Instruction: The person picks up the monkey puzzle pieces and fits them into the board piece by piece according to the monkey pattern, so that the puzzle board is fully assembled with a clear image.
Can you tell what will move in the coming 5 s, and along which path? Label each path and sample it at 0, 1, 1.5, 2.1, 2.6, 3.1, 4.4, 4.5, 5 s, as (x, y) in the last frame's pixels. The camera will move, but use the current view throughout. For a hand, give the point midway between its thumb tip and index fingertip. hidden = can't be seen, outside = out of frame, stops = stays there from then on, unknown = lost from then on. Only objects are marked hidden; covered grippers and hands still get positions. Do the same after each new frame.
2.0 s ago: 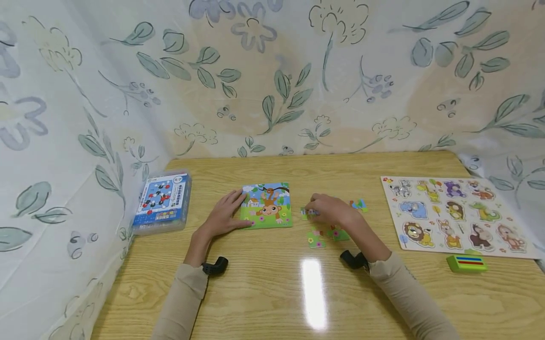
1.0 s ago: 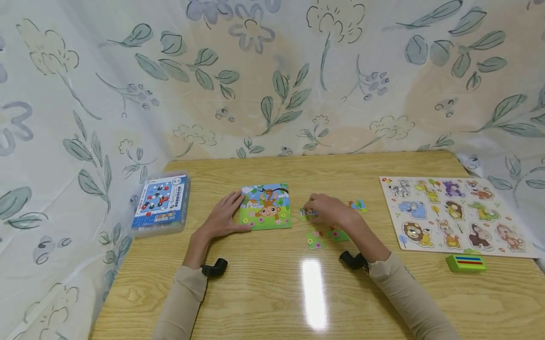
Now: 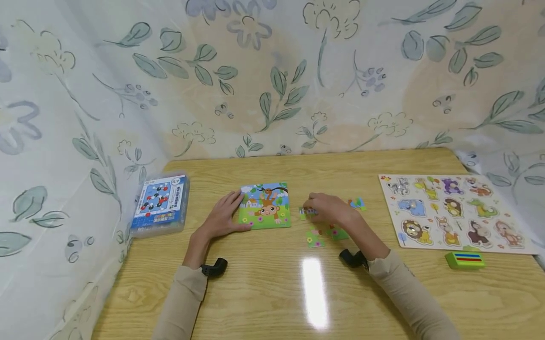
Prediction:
puzzle piece with white house: (307, 212) (307, 212) (308, 213) (300, 207) (296, 207) (275, 201) (252, 203) stops
right hand: (310, 218) (310, 217) (308, 217) (300, 211) (297, 210) (281, 207) (251, 206) stops

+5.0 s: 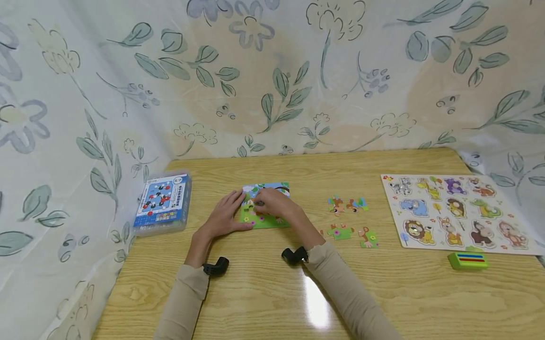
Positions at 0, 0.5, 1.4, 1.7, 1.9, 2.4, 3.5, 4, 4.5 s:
right hand: (254, 207) (255, 210) (256, 207) (256, 207) (258, 208) (306, 198) (336, 208) stops

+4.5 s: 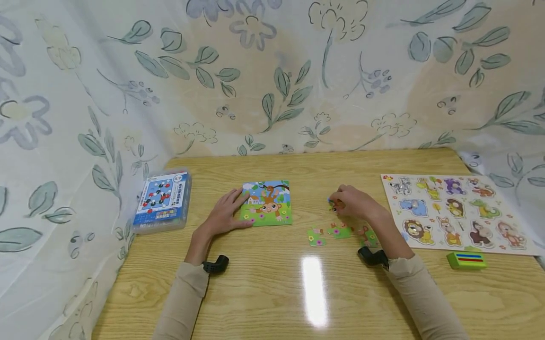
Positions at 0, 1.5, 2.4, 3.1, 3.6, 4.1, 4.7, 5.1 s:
puzzle piece with monkey body: (336, 203) (323, 195) (317, 195) (308, 201) (288, 201) (266, 202) stops
right hand: (336, 208) (323, 198) (321, 199) (313, 205) (292, 205) (267, 203) stops

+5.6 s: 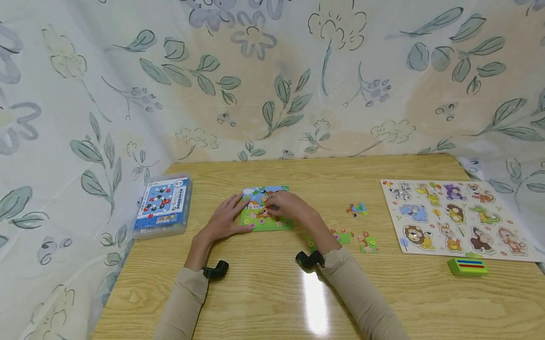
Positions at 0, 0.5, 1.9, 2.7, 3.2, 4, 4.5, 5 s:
right hand: (268, 212) (268, 213) (266, 214) (285, 202) (344, 204) (357, 210) stops

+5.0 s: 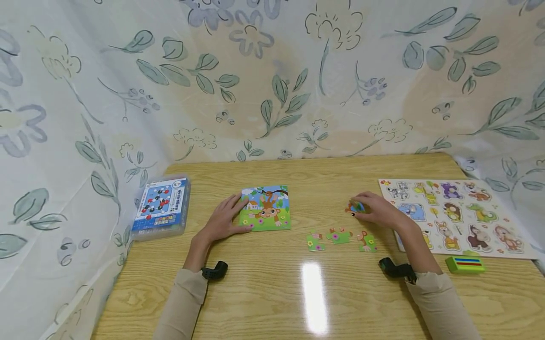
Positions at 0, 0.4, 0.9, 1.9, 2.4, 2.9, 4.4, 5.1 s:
puzzle piece with blue sky and monkey ear: (355, 208) (355, 208) (355, 208) (352, 206) (341, 208) (316, 207) (278, 205) (278, 207)
right hand: (355, 209) (358, 211) (360, 212) (357, 211) (345, 210) (323, 210) (279, 211) (280, 212)

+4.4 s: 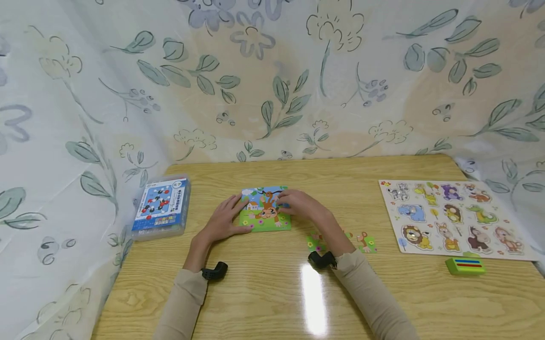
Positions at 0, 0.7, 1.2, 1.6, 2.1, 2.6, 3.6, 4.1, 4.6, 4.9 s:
right hand: (280, 211) (281, 212) (281, 212) (282, 212) (279, 214) (273, 220) (296, 221) (318, 244) (319, 250) (321, 252)

